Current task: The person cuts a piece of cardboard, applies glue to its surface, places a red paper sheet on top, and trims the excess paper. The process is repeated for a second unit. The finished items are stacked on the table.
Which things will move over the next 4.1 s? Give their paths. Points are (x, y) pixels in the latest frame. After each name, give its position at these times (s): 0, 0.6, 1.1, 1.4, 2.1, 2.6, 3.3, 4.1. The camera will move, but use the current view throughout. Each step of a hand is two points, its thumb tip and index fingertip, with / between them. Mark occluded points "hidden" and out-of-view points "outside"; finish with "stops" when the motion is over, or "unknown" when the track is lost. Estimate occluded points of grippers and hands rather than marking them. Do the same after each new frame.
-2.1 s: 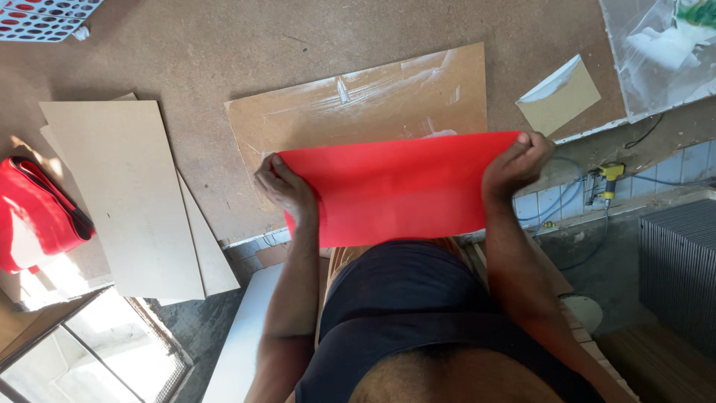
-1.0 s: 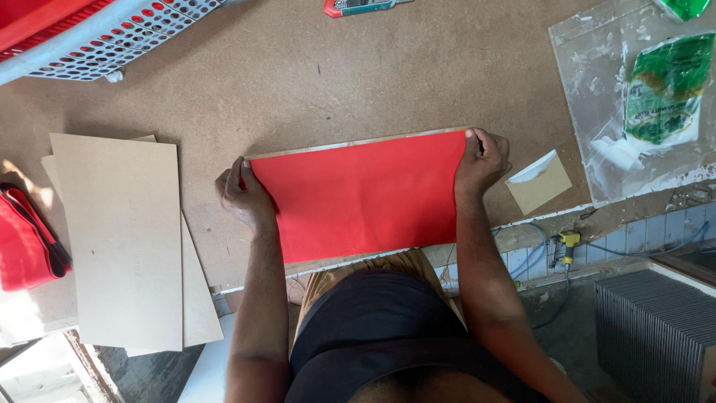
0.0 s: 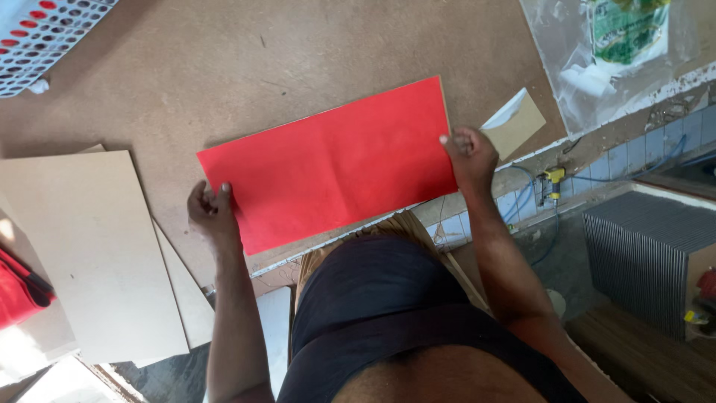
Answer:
red paper sheet: (333, 166) (342, 156) (344, 150) (337, 158) (324, 163) (337, 152) (343, 166) (341, 156)
glued cardboard panel: hidden hidden hidden hidden (309, 143) (320, 140) (172, 208) (179, 218)
left hand: (225, 186)/(205, 183) (246, 225)/(242, 223) (246, 207)/(217, 199) (257, 169)/(228, 146) (255, 166)/(225, 144) (266, 158)/(235, 135) (309, 167)/(260, 132) (284, 200)/(231, 177)
right hand: (445, 137)/(456, 130) (459, 168)/(465, 167) (442, 161)/(464, 147) (249, 209)/(254, 144) (365, 126)/(414, 84) (398, 152)/(441, 106) (399, 159)/(445, 120) (402, 149)/(449, 111)

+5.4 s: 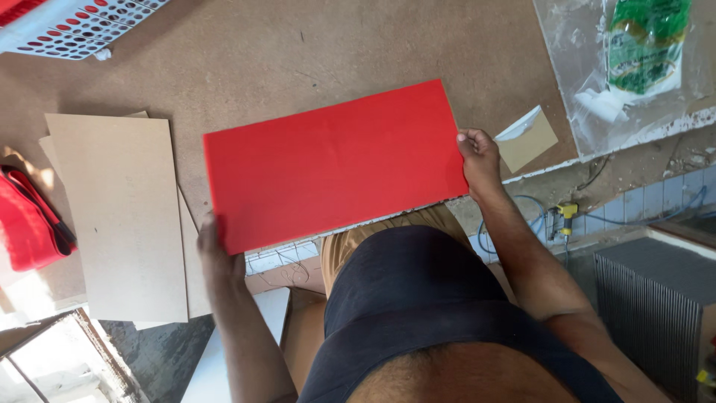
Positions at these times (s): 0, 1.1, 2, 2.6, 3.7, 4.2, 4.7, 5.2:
glued cardboard panel: (268, 129) (252, 94) (308, 119) (344, 137) (349, 142) (295, 156) (310, 140) (296, 145)
teal and red utility knife: hidden (407, 55) (374, 88) (447, 195) (606, 181) (627, 210) (459, 131) (290, 55)
left hand: (206, 207)/(221, 199) (365, 176)/(338, 139) (376, 147)/(348, 83) (385, 152)/(354, 85) (248, 215)/(234, 204) (258, 184)/(249, 190) (324, 107)/(277, 80) (328, 126)/(275, 78)
right hand: (457, 134)/(454, 131) (399, 62)/(405, 40) (374, 95)/(367, 68) (442, 199)/(439, 176) (597, 193)/(599, 192) (615, 224)/(624, 222) (452, 137)/(448, 123) (281, 57)/(286, 47)

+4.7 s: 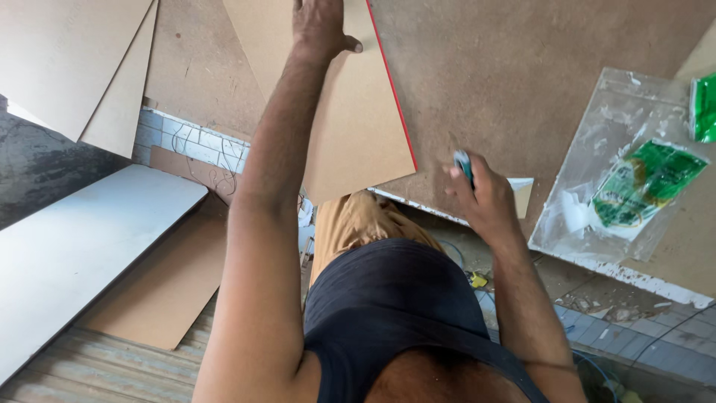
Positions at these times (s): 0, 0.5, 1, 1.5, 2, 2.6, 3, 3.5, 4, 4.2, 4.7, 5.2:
red paper sheet: hidden hidden hidden hidden hidden hidden hidden (226, 80) outside outside outside outside
glued cardboard panel: (324, 73) (302, 58) (304, 66) (309, 63) (316, 69) (318, 95) (314, 84) (215, 79) outside outside outside outside
teal and red utility knife: (463, 168) outside outside (392, 67) (392, 73) (421, 197) (441, 165) (489, 138) stops
left hand: (361, 52)/outside (351, 73)/outside (346, 67)/outside (360, 69)/outside (378, 153)/(370, 94) (378, 161)/(370, 100) (347, 193)/(354, 145) (70, 233)/(65, 223) (32, 11)/outside outside (235, 3)/outside outside
right hand: (454, 169)/(459, 153) outside outside (381, 58)/(381, 29) (384, 70)/(383, 40) (416, 196)/(413, 171) (433, 181)/(451, 152) (426, 165)/(469, 115) (560, 91)/(543, 77) outside outside outside

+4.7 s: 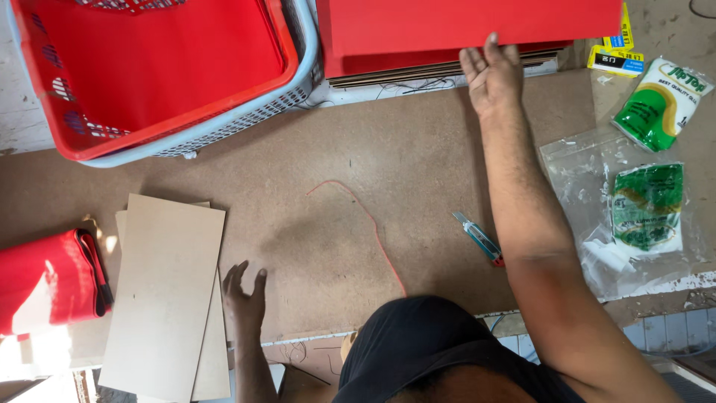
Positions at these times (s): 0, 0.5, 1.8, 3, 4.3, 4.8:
red paper sheet: (470, 22) (438, 22) hidden outside stops
glued cardboard panel: (470, 22) (438, 22) hidden outside stops
plain cardboard panel: (162, 300) (162, 300) (158, 313) (384, 259) (361, 234) (395, 214)
teal and red utility knife: (481, 240) (481, 240) (436, 176) (581, 169) stops
small cardboard glue spreader: (525, 272) (525, 272) (525, 272) (531, 292) (552, 238) (522, 258)
left hand: (263, 272)/(246, 262) (227, 280)/(208, 280) (254, 341)/(219, 333) (363, 329)/(364, 320) (394, 270)/(359, 229) (393, 252)/(378, 221)
right hand: (490, 38)/(494, 26) (459, 53)/(456, 70) (388, 212)/(406, 182) (544, 307)/(546, 300) (566, 256)/(564, 247) (540, 281)/(526, 270)

